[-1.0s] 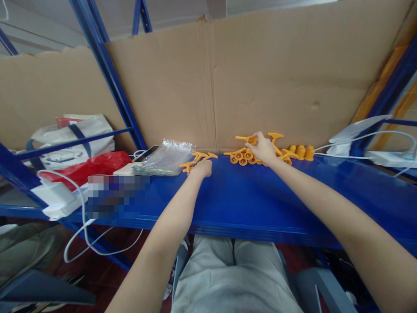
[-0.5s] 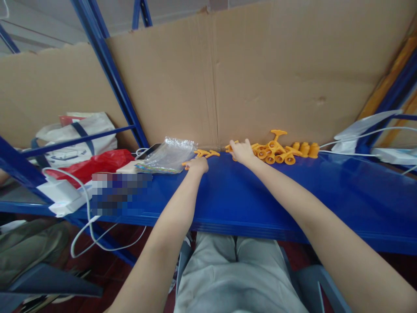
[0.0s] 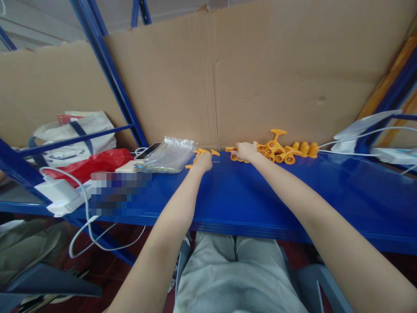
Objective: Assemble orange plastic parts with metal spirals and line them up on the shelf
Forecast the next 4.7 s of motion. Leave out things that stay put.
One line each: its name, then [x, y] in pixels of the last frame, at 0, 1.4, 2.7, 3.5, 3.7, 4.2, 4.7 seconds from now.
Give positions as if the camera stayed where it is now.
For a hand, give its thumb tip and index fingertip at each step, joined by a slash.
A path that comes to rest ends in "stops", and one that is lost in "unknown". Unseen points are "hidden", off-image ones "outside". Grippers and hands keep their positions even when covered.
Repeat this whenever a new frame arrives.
orange T-handle with metal spiral: hidden [211, 151] [224, 154] [231, 157] stops
orange plastic sleeve: [296, 148] [296, 147] [256, 155] [251, 158] stops
left hand: [206, 161]/[210, 157] [211, 154]/[215, 150] [218, 154]/[225, 152] [228, 158]/[231, 156] [233, 159]/[234, 156] stops
right hand: [232, 150]/[237, 148] [288, 145]/[289, 149] [257, 158]/[251, 154] [250, 160]/[245, 156] [252, 159]/[246, 155] [251, 159]/[245, 155] [253, 159]/[253, 152]

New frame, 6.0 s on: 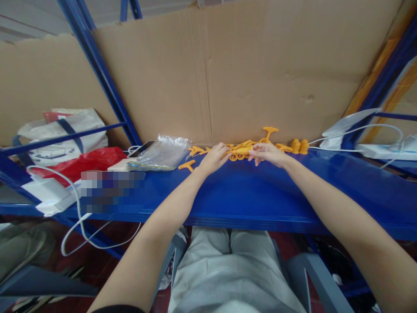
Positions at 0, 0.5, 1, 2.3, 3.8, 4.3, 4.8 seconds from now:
orange T-handle with metal spiral: [229, 152] [231, 152] [230, 153] [231, 153] [236, 146] hidden hidden
orange T-handle with metal spiral: [188, 165] [188, 165] [188, 165] [188, 165] hidden [198, 173] [198, 174]
right hand: [245, 152]/[249, 152] [246, 146]/[252, 156] [244, 154]/[244, 149] [245, 149]/[244, 155] [238, 152]/[237, 149] [273, 134]/[270, 135] [296, 148]/[299, 143]

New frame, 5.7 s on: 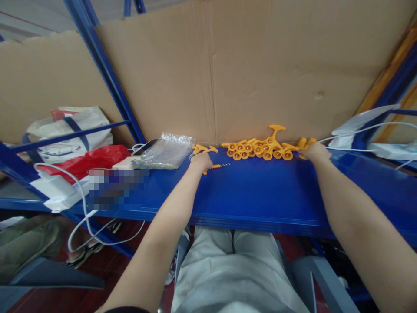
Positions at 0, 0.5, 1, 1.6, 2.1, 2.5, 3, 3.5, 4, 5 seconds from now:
orange T-handle with metal spiral: [214, 167] [219, 166] [231, 168] [230, 160] [229, 159] [229, 158] [229, 157] [231, 155] stops
orange plastic sleeve: [308, 147] [305, 145] [303, 142] [259, 153] [260, 153] [260, 153] [261, 153] [252, 154] [251, 152] [248, 152]
left hand: [208, 165]/[207, 160] [223, 167]/[213, 166] [227, 170]/[226, 168] [231, 163]/[229, 160] [230, 162]/[228, 158] [230, 161]/[227, 158] [230, 161]/[228, 158] [232, 157]/[231, 154] [232, 157]/[231, 153] [233, 155]/[227, 153]

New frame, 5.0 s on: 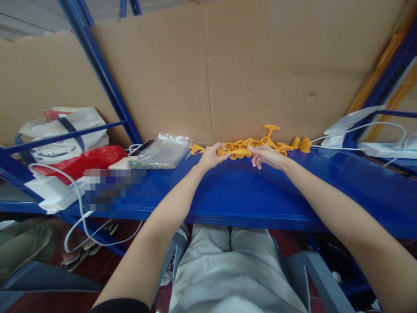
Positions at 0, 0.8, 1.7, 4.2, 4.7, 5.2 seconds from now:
orange T-handle with metal spiral: [225, 152] [227, 152] [250, 128] hidden hidden hidden
orange plastic sleeve: [244, 151] [245, 151] [265, 130] hidden hidden hidden
orange T-handle with metal spiral: [207, 149] [207, 149] [207, 149] [216, 157] stops
orange plastic sleeve: [305, 145] [305, 145] [305, 145] hidden [305, 148] [302, 157]
left hand: [230, 154]/[223, 152] [232, 154]/[225, 151] [205, 151]/[200, 143] [215, 157]/[218, 159] [211, 163]/[219, 156] [211, 163]/[218, 154]
right hand: [244, 147]/[249, 156] [245, 143]/[249, 159] [260, 130]/[266, 131] [297, 141]/[296, 139] [303, 138]/[310, 134] [296, 152]/[299, 154]

